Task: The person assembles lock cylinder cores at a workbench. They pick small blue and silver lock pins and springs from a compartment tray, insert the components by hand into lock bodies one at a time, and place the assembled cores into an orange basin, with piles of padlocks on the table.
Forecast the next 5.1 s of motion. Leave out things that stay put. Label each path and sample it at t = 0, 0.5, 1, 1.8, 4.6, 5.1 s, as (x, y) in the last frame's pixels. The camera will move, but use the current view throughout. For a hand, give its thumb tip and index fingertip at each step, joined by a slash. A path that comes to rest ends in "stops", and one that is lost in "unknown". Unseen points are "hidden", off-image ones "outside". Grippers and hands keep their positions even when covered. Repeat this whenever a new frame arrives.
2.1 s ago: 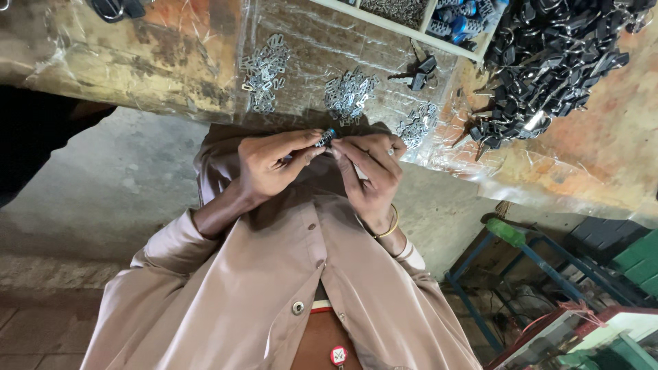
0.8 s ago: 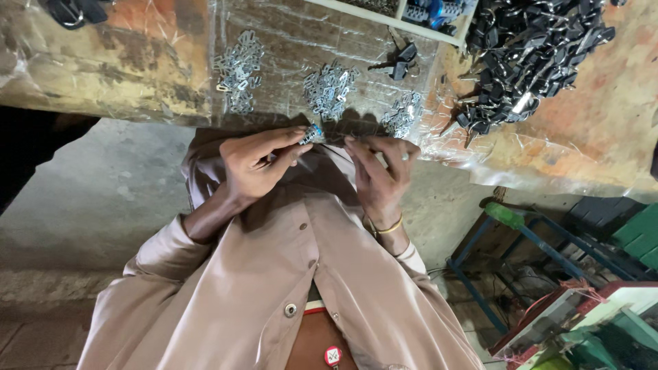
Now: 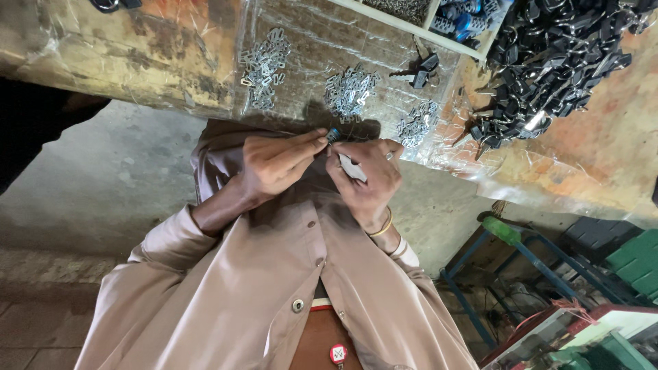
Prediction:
blue and silver lock core: (332, 136) (326, 135) (328, 133) (329, 160) hidden hidden
left hand: (314, 147)/(319, 139) (313, 144)/(314, 130) (317, 145)/(315, 128) (324, 164)/(328, 152) unknown
right hand: (330, 154)/(340, 147) (352, 155)/(357, 152) (339, 147)/(344, 137) (346, 147)/(351, 130) (469, 131)/(483, 126) (458, 110)/(470, 114)

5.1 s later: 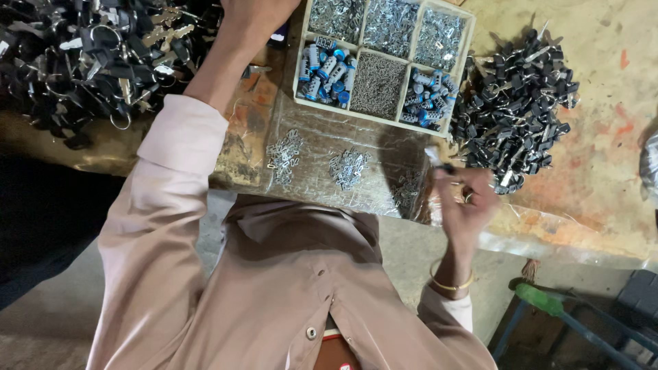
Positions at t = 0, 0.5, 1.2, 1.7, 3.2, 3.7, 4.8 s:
blue and silver lock core: hidden hidden (412, 78) (364, 70) (364, 84) (365, 84) (363, 91)
pair of black-headed keys: (444, 168) (404, 147) stops
right hand: (441, 172)/(451, 175) (404, 155)/(413, 146) (428, 127)/(436, 118) (385, 89)/(387, 84) (377, 92)/(380, 77) (380, 96)/(380, 80) (374, 96)/(372, 89)

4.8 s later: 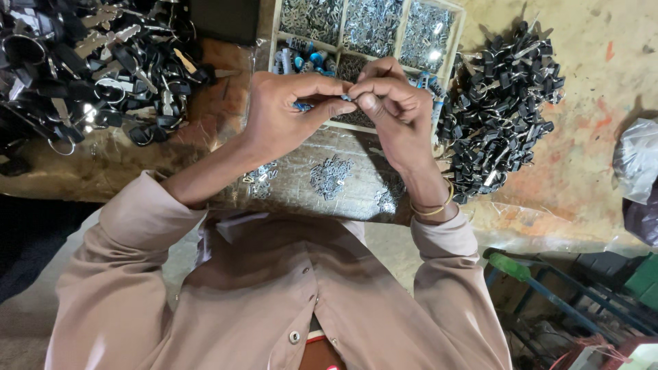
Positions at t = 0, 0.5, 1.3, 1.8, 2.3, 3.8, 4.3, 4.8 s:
blue and silver lock core: (345, 97) (346, 96) (353, 93) (349, 94) (357, 91) (354, 90) (358, 92) (359, 91)
right hand: (357, 101)/(355, 94) (364, 98)/(360, 87) (365, 91)/(368, 80) (361, 97)/(362, 84) (373, 88)/(369, 73) (362, 95)/(367, 85) (385, 84)/(388, 81) (380, 87)/(384, 76)

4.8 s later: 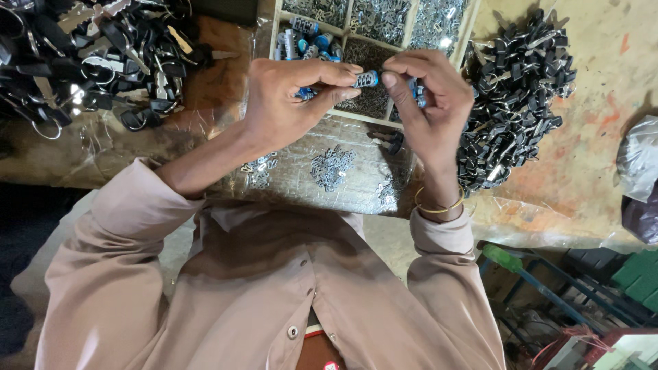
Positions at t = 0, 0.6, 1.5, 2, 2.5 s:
right hand: (386, 75)/(392, 64) (386, 66)/(397, 67) (372, 82)/(380, 72) (376, 84)/(380, 73) (380, 83)/(384, 74)

